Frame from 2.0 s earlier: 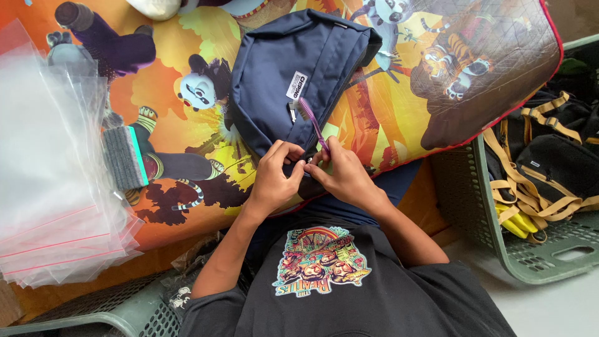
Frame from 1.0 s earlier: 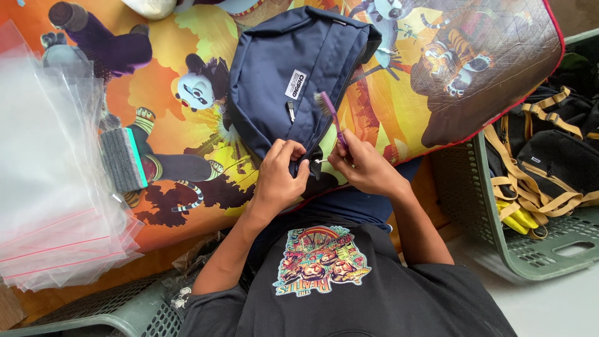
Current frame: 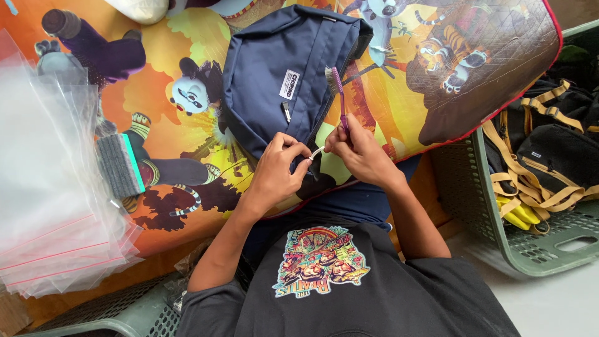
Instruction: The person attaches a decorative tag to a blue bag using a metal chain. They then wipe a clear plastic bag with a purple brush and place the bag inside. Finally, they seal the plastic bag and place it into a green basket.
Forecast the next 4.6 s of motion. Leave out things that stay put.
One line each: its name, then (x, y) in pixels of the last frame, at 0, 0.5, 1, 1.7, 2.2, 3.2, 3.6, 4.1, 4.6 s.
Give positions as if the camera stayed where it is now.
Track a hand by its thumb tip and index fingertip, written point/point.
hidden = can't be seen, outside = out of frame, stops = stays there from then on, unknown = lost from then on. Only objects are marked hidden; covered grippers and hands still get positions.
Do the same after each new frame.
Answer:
purple toothbrush: (342, 106) (336, 117) (339, 117) (351, 112) (354, 97) (422, 45) stops
left hand: (308, 163)/(309, 157) (309, 163)/(308, 157) (310, 163)/(308, 158) (305, 161)/(305, 156) (311, 163)/(315, 154) (218, 73)/(222, 69) (177, 44)/(183, 43) (179, 20)/(185, 18) outside
right hand: (330, 140)/(338, 138) (319, 150)/(332, 147) (319, 151)/(335, 149) (320, 144)/(340, 144) (373, 110)/(367, 119) outside outside outside outside

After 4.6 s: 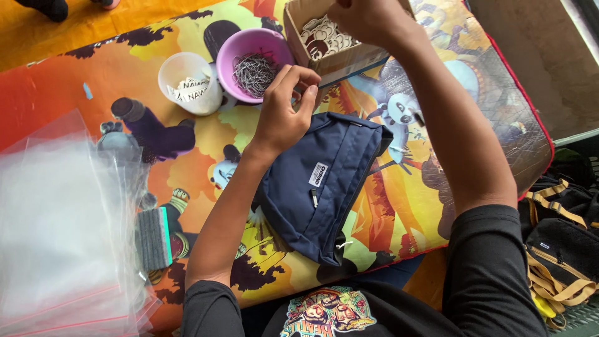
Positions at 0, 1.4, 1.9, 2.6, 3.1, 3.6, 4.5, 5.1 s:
bear and crossbones tag: hidden hidden (314, 195) (313, 214) (327, 258) (344, 265) (337, 260) (326, 255)
small metal ball chain: hidden hidden (349, 187) (344, 212) (347, 237) (349, 253) (346, 248) (339, 249)
left hand: (312, 87)/(318, 84) (328, 135)/(326, 114) (314, 196)/(300, 184) (319, 220)/(307, 213) (328, 291)/(315, 264) (350, 262)/(325, 268) (343, 257)/(323, 264) (322, 251)/(324, 232)

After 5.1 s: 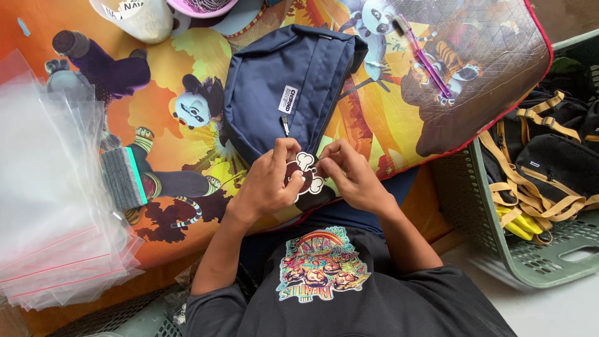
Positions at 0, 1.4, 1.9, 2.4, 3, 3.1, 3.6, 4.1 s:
bear and crossbones tag: (301, 175) (293, 166) stops
left hand: (297, 172)/(297, 151) (300, 174)/(302, 153) (312, 164)/(307, 166) (313, 164)/(310, 166) (308, 162)/(310, 164) (307, 162)/(310, 164) (309, 160)/(308, 160) (308, 159)/(307, 159)
right hand: (324, 162)/(318, 158) (321, 162)/(318, 155) (332, 155)/(330, 150) (319, 167)/(316, 162) stops

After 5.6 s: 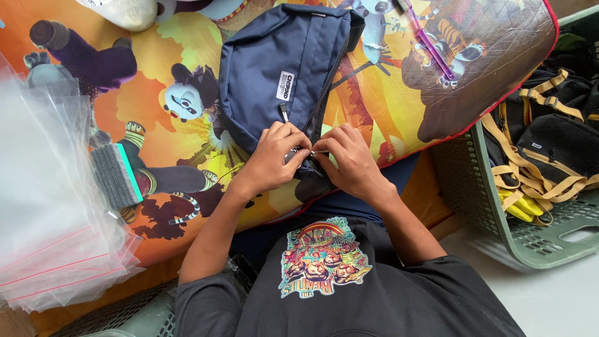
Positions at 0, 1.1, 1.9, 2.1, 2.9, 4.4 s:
left hand: (307, 153)/(306, 152) (303, 157)/(309, 151) (300, 151)/(306, 146) (303, 150)/(305, 150) (305, 143)/(294, 146) (308, 150)/(303, 143)

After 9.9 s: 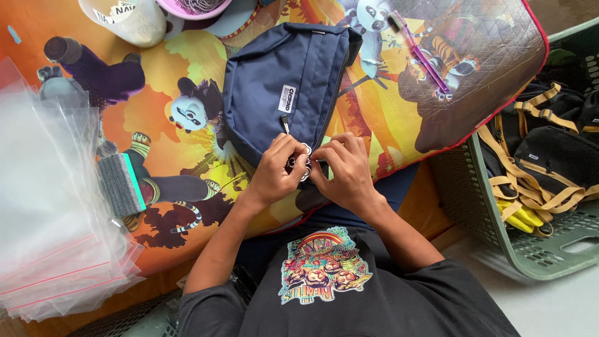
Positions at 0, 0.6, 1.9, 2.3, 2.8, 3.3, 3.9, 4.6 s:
navy blue fabric bag: (285, 94) (285, 94) (285, 94) (284, 99) (314, 103) (386, 50) (403, 38) (403, 38)
bear and crossbones tag: (297, 163) (297, 163) (356, 15) stops
left hand: (306, 152)/(303, 159) (305, 155)/(301, 161) (284, 172)/(286, 158) (280, 193)/(269, 170) (230, 144)/(221, 126) (295, 5)/outside (223, 183)/(223, 163) (63, 268)/(34, 262)
right hand: (315, 159)/(315, 160) (323, 156)/(320, 159) (329, 81)/(337, 74) (316, 40)/(320, 21) (380, 103)/(385, 105) (433, 106)/(431, 108) (343, 111)/(354, 103) (97, 249)/(69, 234)

